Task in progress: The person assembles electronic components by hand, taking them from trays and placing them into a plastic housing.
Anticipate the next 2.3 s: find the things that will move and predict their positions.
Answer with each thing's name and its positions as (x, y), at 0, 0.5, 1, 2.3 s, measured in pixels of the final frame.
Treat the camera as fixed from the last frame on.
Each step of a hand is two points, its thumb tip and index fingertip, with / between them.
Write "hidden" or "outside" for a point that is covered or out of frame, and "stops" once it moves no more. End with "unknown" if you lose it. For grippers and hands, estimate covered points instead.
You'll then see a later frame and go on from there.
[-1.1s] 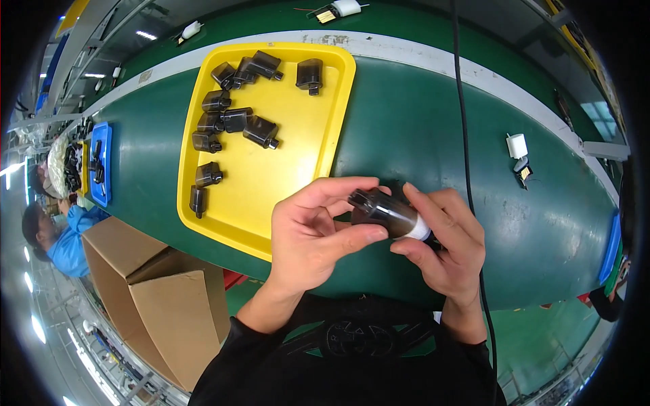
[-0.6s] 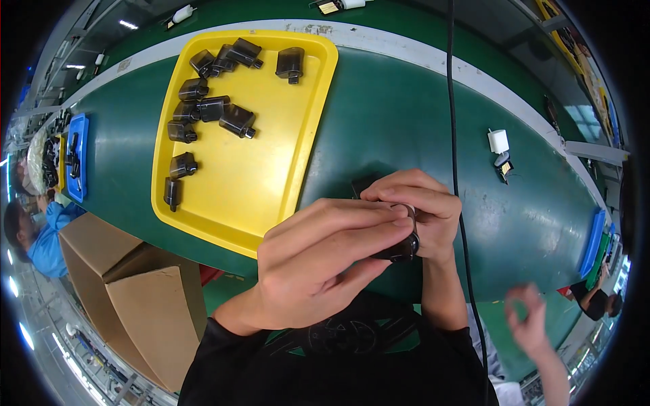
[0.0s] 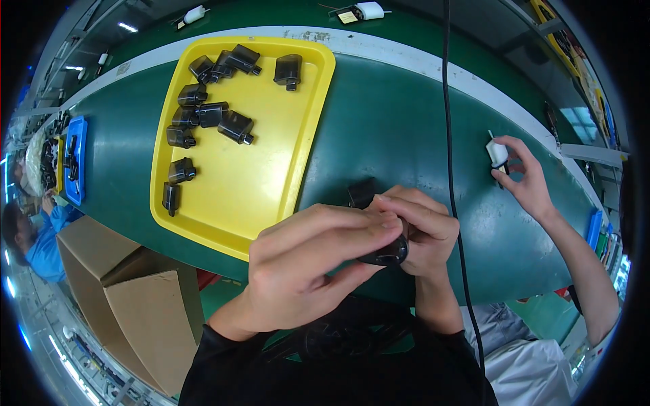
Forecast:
dark translucent plastic housing: (389, 247) (362, 227) (349, 200) (200, 205)
white component with battery and wires: hidden (398, 240) (385, 212) (470, 109)
left hand: (374, 258)/(388, 228) (360, 241)/(367, 204) (348, 214)/(353, 174) (201, 222)/(181, 187)
right hand: (376, 259)/(374, 201) (374, 256)/(385, 242) (357, 225)/(366, 208) (474, 115)/(474, 97)

